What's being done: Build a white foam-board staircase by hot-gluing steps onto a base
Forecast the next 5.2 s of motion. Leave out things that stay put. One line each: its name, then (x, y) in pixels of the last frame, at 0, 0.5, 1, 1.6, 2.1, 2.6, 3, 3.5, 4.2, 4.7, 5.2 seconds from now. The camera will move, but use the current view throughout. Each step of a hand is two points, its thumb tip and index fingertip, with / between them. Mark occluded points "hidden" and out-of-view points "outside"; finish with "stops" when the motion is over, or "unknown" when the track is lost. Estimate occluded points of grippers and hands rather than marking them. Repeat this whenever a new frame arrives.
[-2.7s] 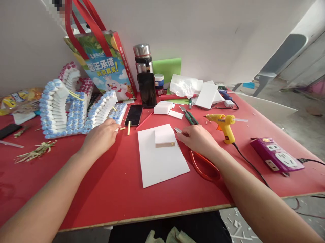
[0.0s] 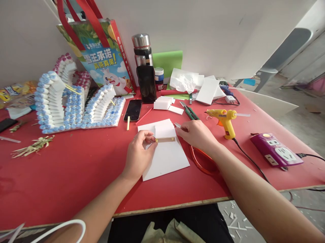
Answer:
small pale yellow stick piece: (156, 140) (157, 140) (151, 122) (153, 120) (148, 114) (148, 115) (150, 116) (151, 117) (151, 117) (148, 116) (146, 115)
scissors with red and yellow handles: (196, 150) (196, 150) (196, 143) (197, 143) (187, 121) (172, 131) (172, 132) (173, 133) (173, 134) (174, 130) (189, 124)
left hand: (156, 143)/(152, 137) (156, 143)/(153, 137) (151, 125)/(151, 123) (152, 121)/(151, 118) (147, 117)/(146, 114) (148, 119)/(147, 116) (150, 121)/(147, 117) (151, 120)/(149, 118) (151, 120)/(149, 119) (149, 117)/(147, 117) (148, 116)/(149, 115)
right hand: (180, 130)/(190, 135) (179, 129)/(191, 134) (204, 153)/(203, 148) (203, 151)/(202, 146) (177, 138)/(183, 112) (163, 151)/(165, 124) (162, 149)/(164, 125) (162, 152)/(165, 126) (162, 148)/(165, 129) (164, 135)/(169, 129) (179, 123)/(188, 129)

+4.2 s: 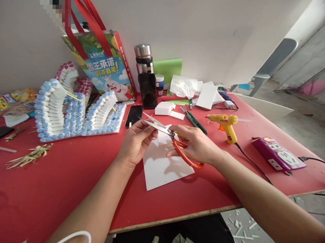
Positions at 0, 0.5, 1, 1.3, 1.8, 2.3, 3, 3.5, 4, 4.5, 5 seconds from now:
small pale yellow stick piece: (155, 124) (153, 123) (150, 122) (149, 121) (154, 150) (159, 146) stops
scissors with red and yellow handles: (178, 140) (178, 136) (193, 130) (197, 142) (193, 158) stops
left hand: (156, 126)/(154, 126) (153, 124)/(151, 124) (152, 123)/(153, 121) (152, 123)/(150, 122) (158, 150)/(154, 152) (161, 147)/(158, 148) (161, 147)/(160, 147) (160, 146)/(161, 147) (161, 147)/(161, 147) stops
right hand: (167, 155)/(169, 135) (169, 142)/(173, 135) (183, 129)/(192, 135) (199, 144)/(203, 145) (188, 136)/(196, 140) (183, 135)/(187, 139) (182, 134)/(186, 140) (181, 135)/(183, 139) (181, 135)/(183, 140) (185, 129)/(189, 137) (185, 129)/(191, 137)

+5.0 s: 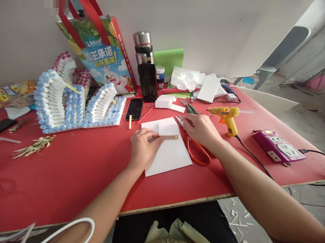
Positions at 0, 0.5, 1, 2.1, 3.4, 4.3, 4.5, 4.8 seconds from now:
small pale yellow stick piece: (160, 136) (160, 127) (159, 114) (155, 117) (155, 118) stops
yellow hot glue gun: (227, 116) (227, 116) hidden (190, 115) (187, 116) (188, 116) (189, 116) (191, 115)
left hand: (163, 138)/(161, 138) (155, 136)/(152, 138) (160, 115)/(160, 117) (155, 120)/(155, 118) (155, 122)/(155, 119) stops
right hand: (185, 121)/(190, 129) (202, 124)/(212, 135) unknown

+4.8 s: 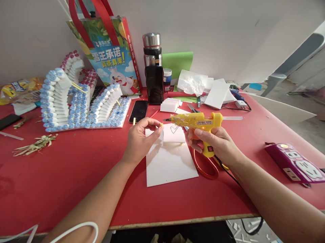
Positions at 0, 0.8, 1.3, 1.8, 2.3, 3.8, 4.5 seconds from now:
yellow hot glue gun: (203, 125) (199, 126) (205, 132) (194, 154) stops
left hand: (162, 128)/(161, 126) (163, 127)/(160, 126) (160, 121)/(160, 123) (162, 125)/(161, 126) stops
right hand: (195, 131)/(193, 144) (192, 133)/(188, 140) (193, 140)/(195, 143) (186, 161)/(190, 153) (187, 155)/(190, 153) (187, 155)/(194, 154) (186, 155)/(194, 154)

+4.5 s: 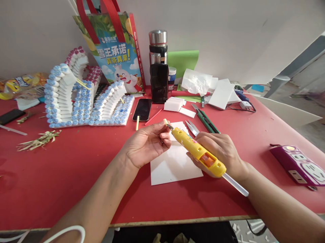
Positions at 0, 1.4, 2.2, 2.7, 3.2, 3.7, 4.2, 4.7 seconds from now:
small pale yellow stick piece: (166, 122) (166, 122) (161, 118) (167, 143) (171, 144) (171, 143) stops
yellow hot glue gun: (200, 152) (206, 150) (259, 125) (250, 129) stops
left hand: (166, 123)/(167, 124) (166, 122)/(164, 123) (161, 117)/(161, 118) (171, 145)/(167, 144) (170, 147)/(170, 146) (171, 145)/(171, 145) stops
right hand: (192, 154)/(200, 153) (195, 151)/(201, 150) (244, 125)/(243, 132) (240, 141)/(246, 141) (195, 146)/(194, 135) (187, 142)/(184, 131) (187, 142)/(184, 135) (187, 142)/(185, 136)

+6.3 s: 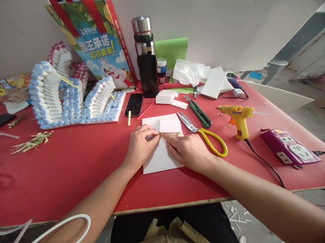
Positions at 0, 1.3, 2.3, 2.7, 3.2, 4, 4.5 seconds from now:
left hand: (160, 135)/(161, 137) (160, 135)/(162, 136) (159, 134)/(160, 136) (155, 134)/(158, 134) (147, 135)/(160, 125) (146, 137)/(148, 120) (150, 136)/(149, 126)
right hand: (170, 145)/(168, 143) (170, 144)/(168, 143) (171, 137)/(159, 132) (172, 137)/(159, 132) (192, 125)/(175, 124) (195, 128)/(181, 125) (190, 132)/(190, 130)

